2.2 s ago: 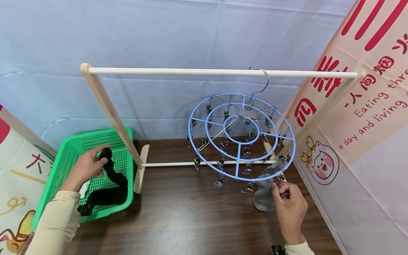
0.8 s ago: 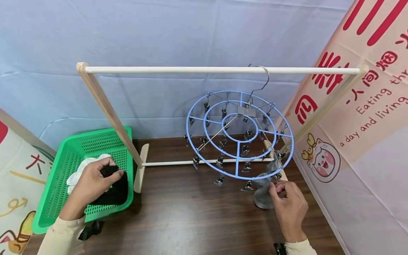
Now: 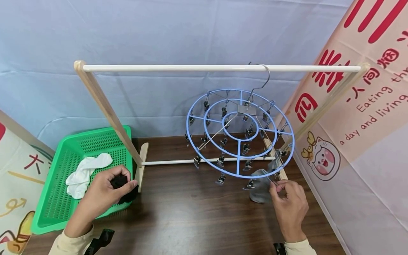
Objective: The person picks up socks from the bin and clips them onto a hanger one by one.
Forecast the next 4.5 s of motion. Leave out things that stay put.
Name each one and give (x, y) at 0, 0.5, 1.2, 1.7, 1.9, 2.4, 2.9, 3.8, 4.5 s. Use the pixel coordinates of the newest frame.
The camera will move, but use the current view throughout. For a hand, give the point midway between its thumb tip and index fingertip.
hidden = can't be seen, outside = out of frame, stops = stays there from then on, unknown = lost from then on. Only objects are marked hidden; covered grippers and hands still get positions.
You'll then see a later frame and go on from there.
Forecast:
black sock: (126, 189) (138, 200) (159, 195) (175, 199) (180, 200) (189, 203) (199, 204) (212, 206) (221, 210)
left hand: (138, 182) (146, 187) (169, 197) (184, 200) (188, 200) (196, 198) (206, 196) (220, 194) (229, 196)
right hand: (280, 187) (267, 187) (254, 187) (254, 186) (254, 187) (255, 190) stops

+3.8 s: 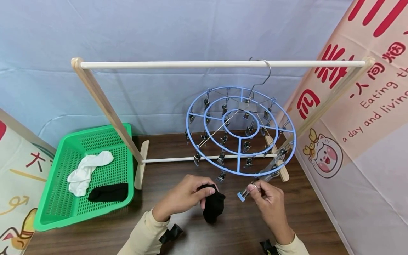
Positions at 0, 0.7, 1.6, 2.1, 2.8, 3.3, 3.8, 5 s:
black sock: (213, 204) (222, 208) (229, 210) (229, 211) (228, 212) (226, 213) (226, 214) (233, 207)
left hand: (221, 192) (230, 194) (237, 193) (239, 193) (238, 190) (239, 192) (241, 193) (240, 195)

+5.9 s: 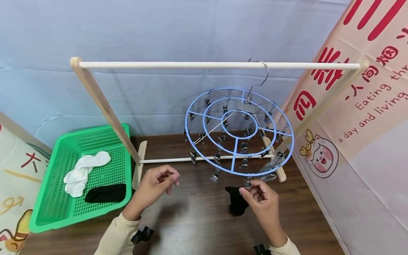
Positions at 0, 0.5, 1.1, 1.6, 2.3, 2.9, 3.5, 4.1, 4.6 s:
black sock: (106, 193) (106, 193) (106, 193) (106, 193) (106, 193) (106, 193) (115, 184) (117, 169) (120, 164)
left hand: (183, 177) (153, 174) (126, 161) (116, 155) (115, 180) (121, 186) (119, 182) (126, 167) (124, 155)
right hand: (249, 189) (252, 188) (256, 187) (258, 188) (258, 183) (259, 182) (259, 182) (261, 181) (264, 180)

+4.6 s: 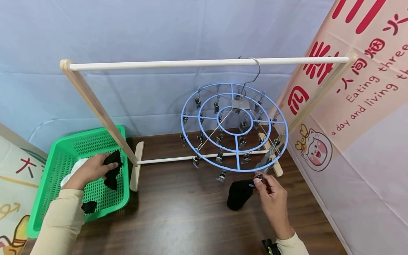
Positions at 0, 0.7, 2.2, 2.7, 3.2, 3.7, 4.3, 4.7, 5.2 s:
black sock: (113, 169) (116, 172) (135, 176) (149, 182) (175, 189) (191, 194) (207, 199) (217, 201) (219, 199)
left hand: (120, 158) (121, 160) (137, 168) (159, 179) (179, 185) (196, 188) (212, 192) (224, 191) (229, 192)
right hand: (261, 177) (268, 171) (265, 177) (246, 178) (247, 179) stops

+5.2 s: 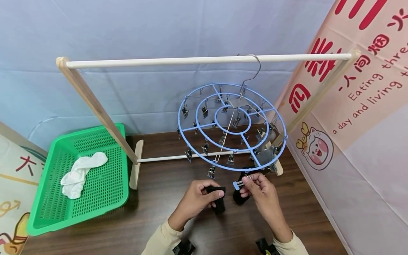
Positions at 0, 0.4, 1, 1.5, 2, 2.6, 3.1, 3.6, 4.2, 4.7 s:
black sock: (218, 198) (222, 198) (224, 200) (226, 198) (227, 199) (229, 199) (230, 198) (231, 196) (241, 199) (246, 197)
left hand: (228, 191) (229, 189) (231, 190) (233, 188) (235, 186) (236, 188) (236, 191) (202, 198) (157, 188) (133, 178)
right hand: (249, 179) (253, 185) (253, 186) (251, 187) (249, 189) (247, 190) (239, 189) (243, 186) (253, 186) (256, 182)

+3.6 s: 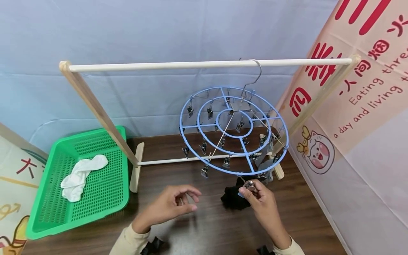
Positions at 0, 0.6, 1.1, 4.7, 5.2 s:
black sock: (233, 199) (243, 204) (245, 200) (251, 187) (249, 186)
left hand: (204, 201) (158, 191) (134, 180) (91, 179) unknown
right hand: (245, 189) (255, 190) (258, 185) (274, 174) (282, 176)

